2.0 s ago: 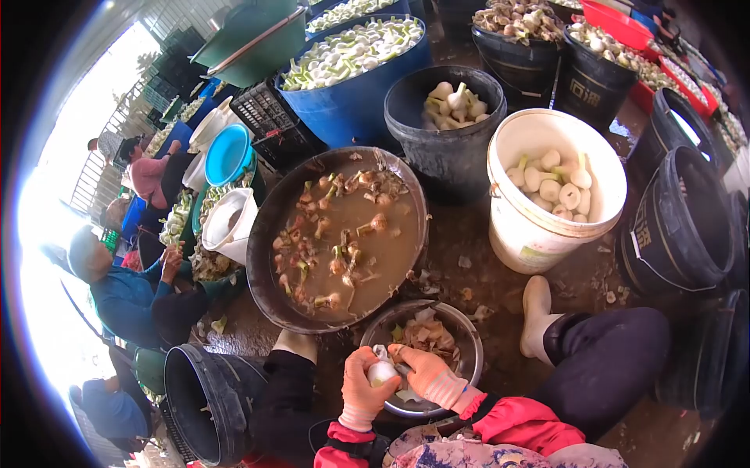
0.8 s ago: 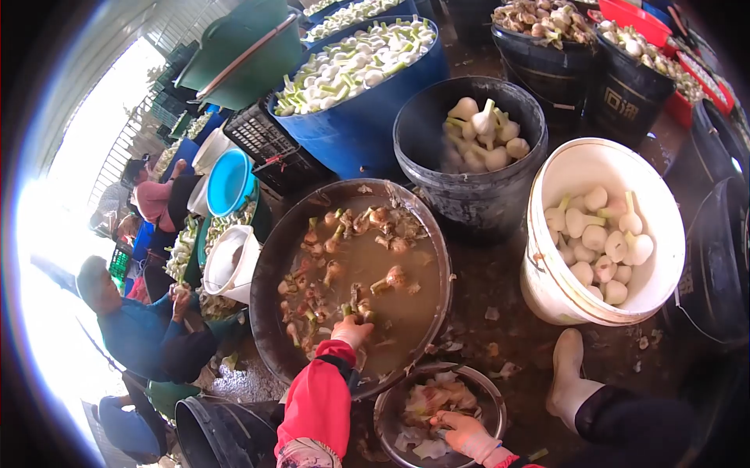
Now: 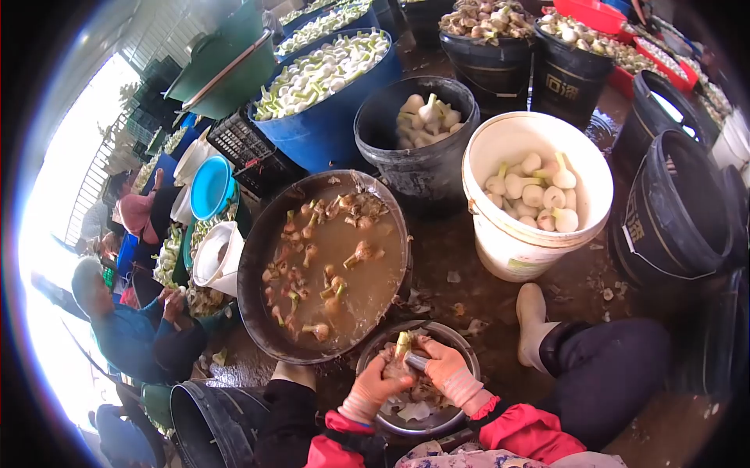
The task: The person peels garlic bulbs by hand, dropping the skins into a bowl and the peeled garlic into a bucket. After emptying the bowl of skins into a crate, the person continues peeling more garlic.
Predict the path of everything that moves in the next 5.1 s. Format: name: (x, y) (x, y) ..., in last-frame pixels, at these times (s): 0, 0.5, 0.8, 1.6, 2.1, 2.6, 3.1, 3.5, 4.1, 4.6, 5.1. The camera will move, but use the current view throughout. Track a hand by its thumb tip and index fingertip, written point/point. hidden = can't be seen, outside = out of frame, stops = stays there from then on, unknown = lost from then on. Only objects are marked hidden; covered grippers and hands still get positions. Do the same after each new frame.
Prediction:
small peeling knife: (417, 362) (409, 369) (404, 374) (410, 374) (405, 376) (398, 390) (399, 391) hidden hidden hidden (408, 365)
garlic bulb with stalk: (397, 364) (373, 376) (387, 381) (395, 384) (377, 382) (381, 388) (386, 391) (374, 394) (366, 387) (346, 418) (368, 390)
left hand: (408, 375)/(403, 355) (386, 391)/(368, 365) (404, 395)/(380, 370) (412, 398)/(384, 374) (347, 382)/(369, 372) (350, 372)/(370, 371) (356, 374)/(379, 373) (360, 366)/(381, 371) (348, 374)/(360, 371) (325, 407)/(345, 399) (339, 395)/(357, 386)
right hand: (411, 359)/(414, 338) (428, 378)/(410, 364) (410, 373)/(397, 351) (413, 372)/(403, 357) (404, 373)/(395, 358) (399, 390)/(391, 380) (391, 393)/(390, 381) (394, 400)/(388, 392) (394, 399)/(387, 391) (420, 389)/(412, 370) (402, 364)/(398, 348)

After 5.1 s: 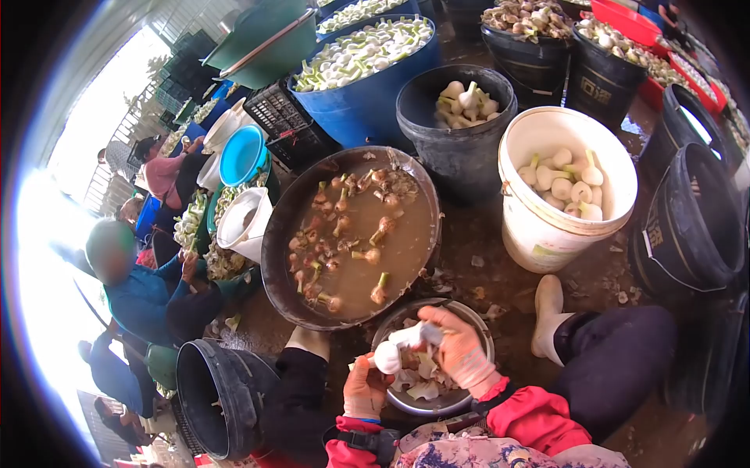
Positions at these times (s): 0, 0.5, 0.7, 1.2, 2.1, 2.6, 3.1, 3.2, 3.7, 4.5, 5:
small peeling knife: (431, 333) (409, 354) hidden hidden (433, 326) (435, 344) (425, 342) (430, 340) (414, 350) (416, 353) (433, 339)
garlic bulb with stalk: (387, 358) (396, 365) (418, 363) (569, 149) hidden hidden hidden hidden hidden hidden hidden
garlic bulb with stalk: (379, 294) (379, 294) (379, 294) (385, 301) (400, 317) (419, 350) (418, 344) (421, 346) (399, 343) (392, 363) (393, 363)
left hand: (357, 360)/(375, 353) (368, 363)/(382, 361) (391, 362)/(398, 359) (438, 178)/(465, 185) (410, 333)/(407, 306) (429, 357)/(410, 329) (409, 349)/(409, 330) (429, 355)/(397, 326) (384, 342)/(392, 338) (390, 364)/(380, 355) (385, 368)/(378, 354)
right hand: (426, 331)/(423, 316) (418, 356)/(407, 334) (424, 358)/(414, 342) (424, 362)/(415, 355) (434, 326)/(431, 304) (435, 343)/(431, 319) (426, 342)/(423, 322) (430, 342)/(425, 321) (420, 348)/(409, 331) (424, 356)/(415, 337) (429, 339)/(424, 322)

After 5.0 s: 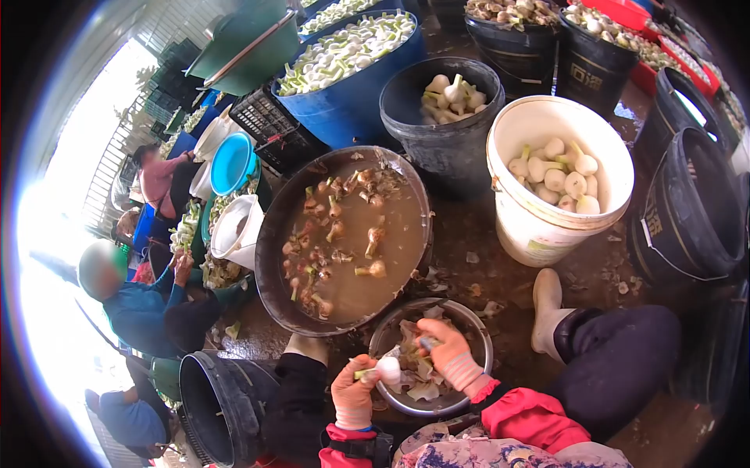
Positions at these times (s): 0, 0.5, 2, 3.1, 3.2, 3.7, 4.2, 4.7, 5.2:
small peeling knife: (427, 343) (411, 354) (427, 330) (425, 349) (421, 350) (427, 342) (418, 358) (448, 331) (416, 359)
garlic bulb with stalk: (376, 269) (376, 269) (399, 299) (402, 348) (395, 349) (403, 347) (393, 348) (400, 366) (403, 368)
left hand: (379, 374)/(371, 360) (369, 373)/(357, 354) (396, 310)/(398, 302) (388, 356)/(392, 338) (374, 356)/(388, 340) (379, 341)/(402, 346) (385, 358)/(384, 339) (386, 383)/(385, 369) (394, 383)/(402, 375)
right hand: (423, 343)/(417, 325) (419, 351)/(411, 332) (429, 331)/(428, 308) (430, 352)/(411, 335) (427, 351)/(409, 334) (432, 346)/(423, 319) (415, 353)/(407, 333) (444, 330)/(442, 314) (420, 361)/(407, 341)

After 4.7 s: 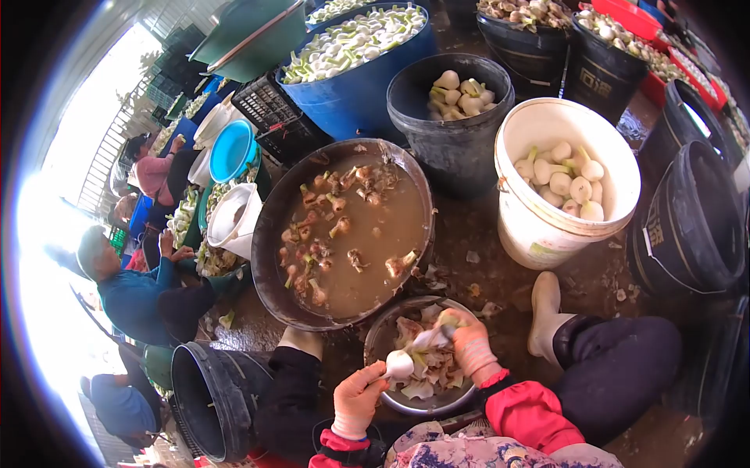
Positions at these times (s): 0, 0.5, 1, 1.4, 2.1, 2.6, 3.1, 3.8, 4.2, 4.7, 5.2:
small peeling knife: (446, 331) (414, 358) hidden hidden (426, 333) (432, 344) (420, 345) (409, 356) (435, 333) (407, 359) (447, 324)
garlic bulb with stalk: (398, 365) (401, 367) (382, 272) (488, 131) (477, 228) stops
garlic bulb with stalk: (396, 266) (396, 266) (396, 266) (401, 252) (403, 330) (423, 346) (392, 348) (383, 344) (352, 364) (391, 367) (379, 358)
left hand: (383, 382)/(383, 368) (391, 382)/(400, 374) (366, 290)/(362, 273) (411, 254)/(405, 244) (414, 347)/(396, 315) (433, 358)/(418, 331) (359, 343)/(388, 333) (377, 342)/(374, 334) (316, 353)/(345, 346) (404, 379)/(384, 364) (367, 365)/(361, 340)
right hand: (443, 330)/(441, 313) (418, 360)/(405, 340) (428, 368)/(413, 354) (422, 356)/(410, 344) (430, 332)/(425, 310) (432, 346)/(424, 322) (415, 344)/(408, 321) (409, 357)/(400, 347) (438, 339)/(428, 331) (415, 361)/(400, 337) (443, 318)/(438, 307)

